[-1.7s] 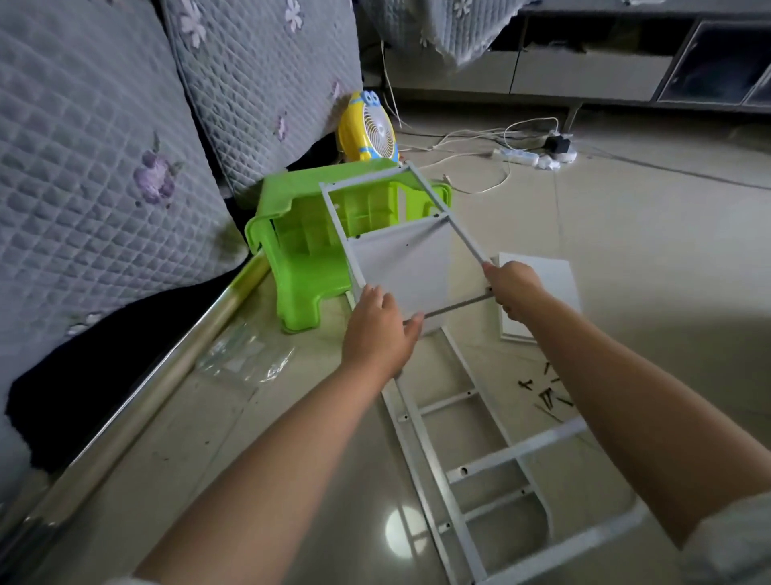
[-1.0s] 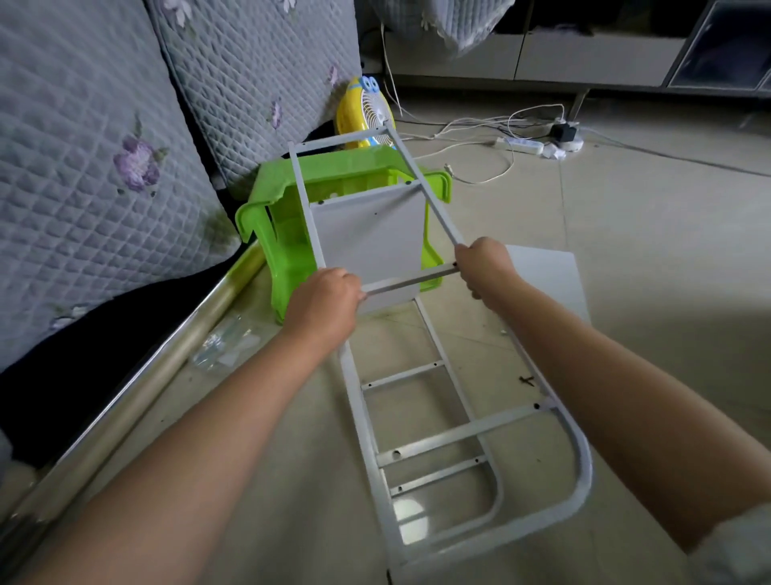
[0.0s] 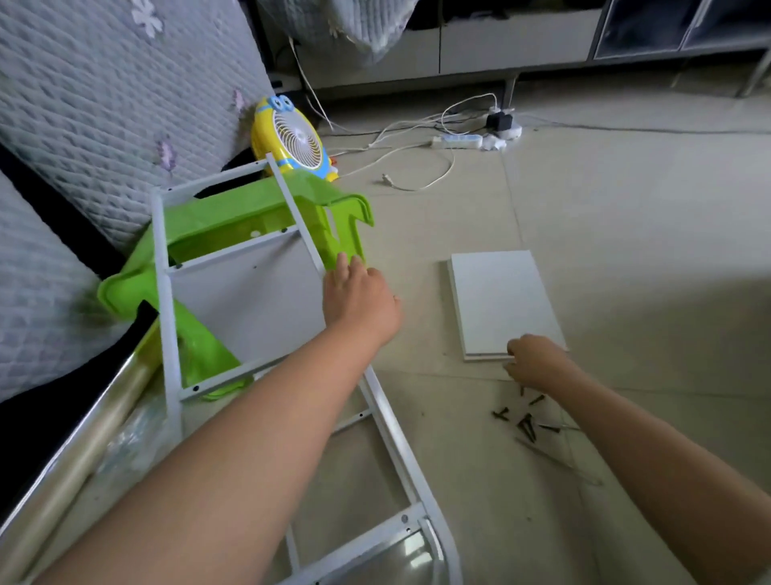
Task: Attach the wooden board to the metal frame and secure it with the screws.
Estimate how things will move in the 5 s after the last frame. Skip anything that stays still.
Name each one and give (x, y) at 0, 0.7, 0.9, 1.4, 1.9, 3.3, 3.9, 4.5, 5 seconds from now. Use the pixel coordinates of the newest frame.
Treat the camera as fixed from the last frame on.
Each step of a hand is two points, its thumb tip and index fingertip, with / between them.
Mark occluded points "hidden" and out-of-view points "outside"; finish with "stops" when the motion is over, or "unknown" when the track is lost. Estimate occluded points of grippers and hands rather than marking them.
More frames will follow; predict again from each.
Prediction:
white metal ladder-shaped frame: (265, 362) (261, 366) (259, 369) (259, 356) (259, 358) (248, 308) (257, 338) (254, 336) (239, 332)
white wooden board: (505, 302) (505, 306) (506, 309) (526, 264) (430, 369) (334, 387) (297, 402) (288, 401) (269, 394)
left hand: (393, 289)/(366, 265) (373, 297)/(346, 245) (372, 297)/(346, 247) (367, 295)/(352, 251) (308, 347)/(299, 333) (180, 328)/(176, 333) (175, 361)/(186, 350) (197, 356)/(193, 354) (163, 353)/(175, 343)
right hand: (506, 358)/(512, 354) (487, 376)/(485, 356) (470, 361)/(470, 345) (519, 248)/(508, 233) (414, 280)/(404, 273) (396, 334)/(406, 333) (350, 344)/(341, 336) (345, 332)/(343, 333) (332, 330)/(341, 325)

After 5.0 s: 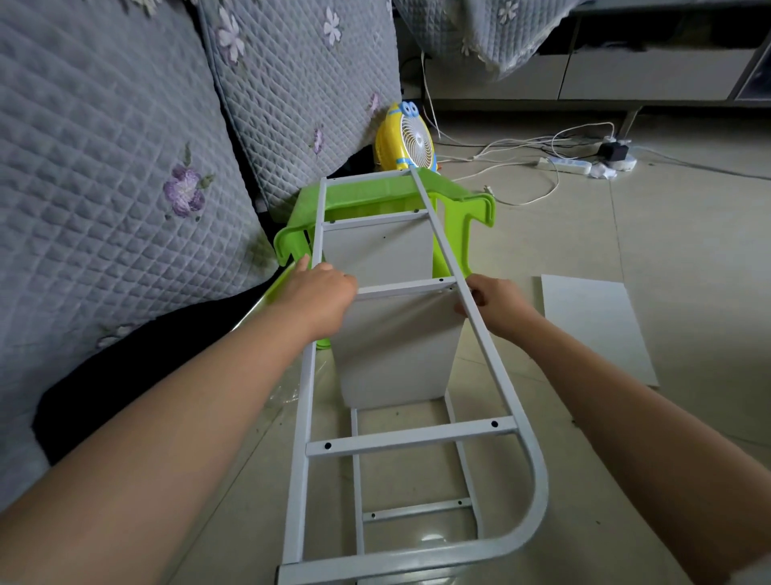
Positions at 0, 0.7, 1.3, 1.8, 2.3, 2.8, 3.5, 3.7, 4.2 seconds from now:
white metal ladder-shaped frame: (389, 289) (385, 296) stops
left hand: (335, 292)/(340, 288) (325, 304)/(332, 295) (322, 302)/(321, 300) (309, 305)/(313, 304) (314, 309)/(307, 316) (317, 311)/(305, 316) (308, 317)/(300, 317) (309, 315)/(304, 316) (419, 292)/(411, 298)
right hand: (461, 304)/(467, 302) (445, 290)/(451, 311) (454, 300)/(461, 311) (455, 292)/(442, 287) (446, 301)/(448, 300) (456, 296)/(440, 285) (448, 296)/(440, 286) (449, 288)/(439, 279) (478, 293)/(453, 276)

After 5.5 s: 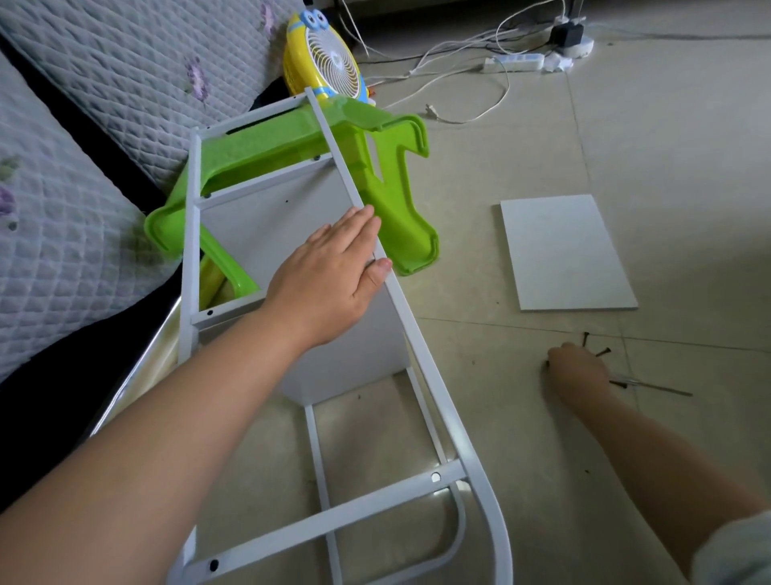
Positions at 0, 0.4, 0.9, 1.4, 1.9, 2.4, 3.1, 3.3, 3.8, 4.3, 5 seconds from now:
white wooden board: (337, 350) (331, 353) (315, 354) (310, 353) (311, 355) (311, 357) (307, 356) (307, 358) (302, 361) (301, 358) (314, 356)
black screw: (549, 362) (496, 289) (384, 243) (374, 242) (377, 238) (375, 245) (373, 242) (374, 242) (358, 249) (365, 248) (375, 248)
left hand: (391, 262)/(379, 206) (379, 272)/(368, 215) (244, 340)/(246, 343) (224, 306)/(239, 304) (242, 303)/(249, 299) (242, 310)/(253, 297) (194, 322)/(231, 292) (200, 323)/(229, 303) (233, 309)/(230, 267) (281, 289)/(271, 307) (318, 283)/(303, 276)
right hand: (560, 364)/(556, 361) (496, 291)/(495, 289) (383, 246)/(381, 247) (376, 247)/(370, 249) (378, 243)/(370, 247) (379, 243)/(377, 246) (378, 238)/(374, 239) (376, 237)/(372, 238) (360, 226)/(354, 228) (383, 238)/(367, 256) (382, 235)/(374, 239)

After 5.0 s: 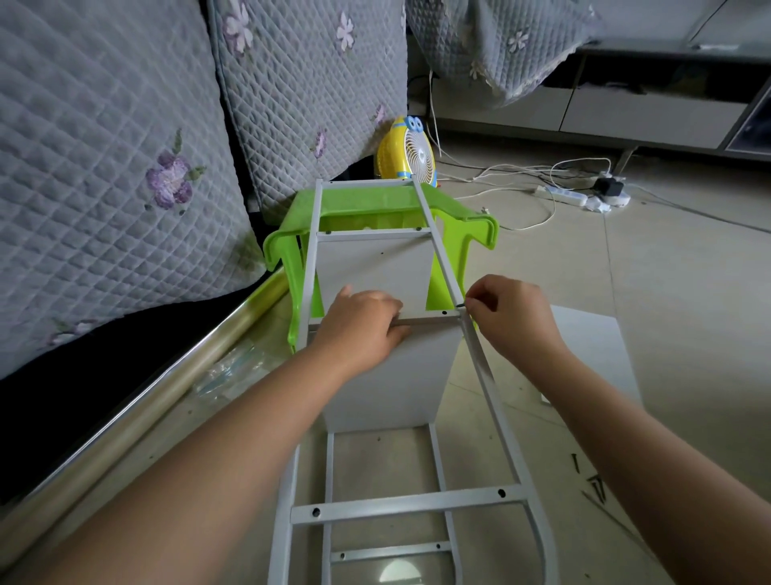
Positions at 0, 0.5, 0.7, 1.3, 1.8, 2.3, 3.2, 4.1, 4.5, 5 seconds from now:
black screw: (461, 305) (448, 309) (457, 299) (452, 303) (450, 308) (446, 305) (443, 306) (436, 305) (442, 307) (442, 307)
left hand: (409, 319)/(393, 311) (333, 321)/(323, 280) (323, 325)/(319, 284) (312, 328)/(317, 283) (344, 314)/(348, 284) (343, 315)/(348, 288) (341, 315)/(345, 291) (344, 318)/(347, 286) (394, 307)/(390, 268) (506, 323)/(503, 294)
right hand: (472, 297)/(461, 298) (457, 290)/(442, 294) (470, 283)/(455, 286) (467, 288)/(452, 288) (459, 292)/(448, 300) (450, 296)/(444, 303) (441, 297)/(426, 294) (424, 286)/(449, 292) (525, 300)/(557, 329) (630, 511)/(620, 503)

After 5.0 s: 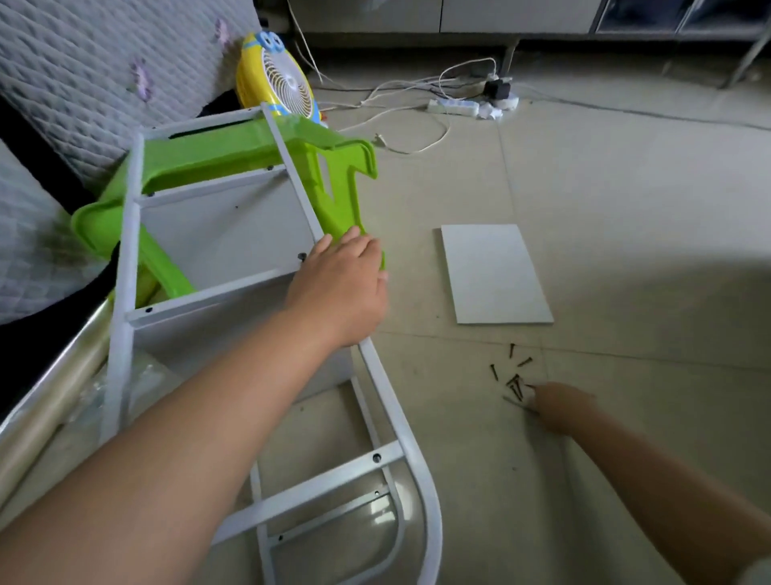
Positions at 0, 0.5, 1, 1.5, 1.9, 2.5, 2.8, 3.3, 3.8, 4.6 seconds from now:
white wooden board: (253, 344) (250, 351) (273, 373) (255, 368) (249, 365) stops
screwdriver with a clear handle: (532, 409) (529, 415) (438, 261) (241, 225) (199, 224) (178, 219) (173, 218) (156, 214) (161, 235) (186, 199)
left hand: (382, 263)/(378, 229) (382, 265)/(378, 233) (310, 280)/(293, 233) (226, 315)/(221, 261) (200, 312)/(199, 261) (197, 311)/(195, 261) (198, 311)/(195, 261) (201, 315)/(180, 261) (201, 315)/(187, 262) (199, 315)/(186, 263)
right hand: (542, 405)/(535, 399) (543, 417)/(540, 418) (456, 246)/(456, 248) (334, 150)/(340, 171) (277, 160)/(308, 166) (261, 151)/(289, 159) (254, 159)/(290, 167) (231, 134)/(269, 150) (239, 173)/(249, 155) (257, 139)/(289, 139)

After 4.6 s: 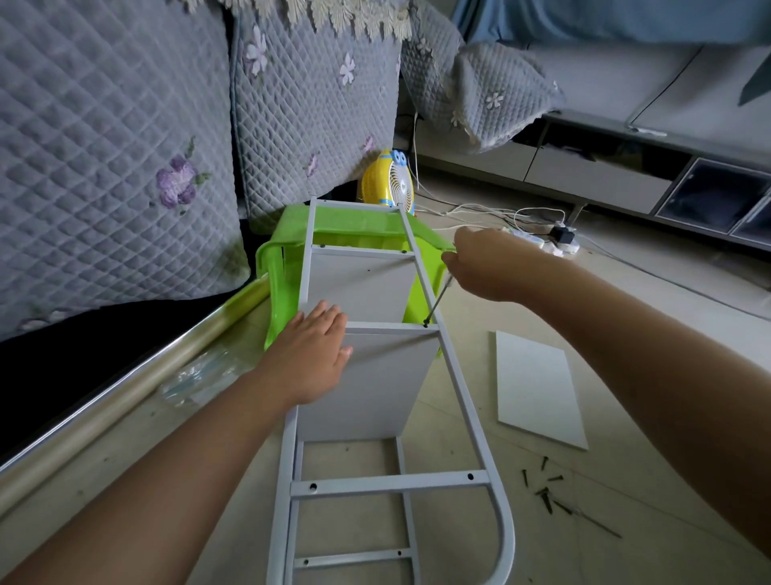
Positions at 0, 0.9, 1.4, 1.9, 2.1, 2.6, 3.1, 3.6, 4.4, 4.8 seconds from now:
screwdriver with a clear handle: (449, 280) (433, 288) (447, 286) (448, 284) (447, 287) (445, 285) (444, 294) (444, 289) (438, 302) (435, 298)
right hand: (445, 246)/(454, 248) (425, 248)/(445, 262) (429, 251)/(454, 256) (449, 268)/(440, 264) (437, 262)/(455, 259) (451, 265)/(449, 268) (438, 271)/(448, 270) (439, 263)/(454, 258) (436, 274)/(436, 272) (442, 269)/(442, 273)

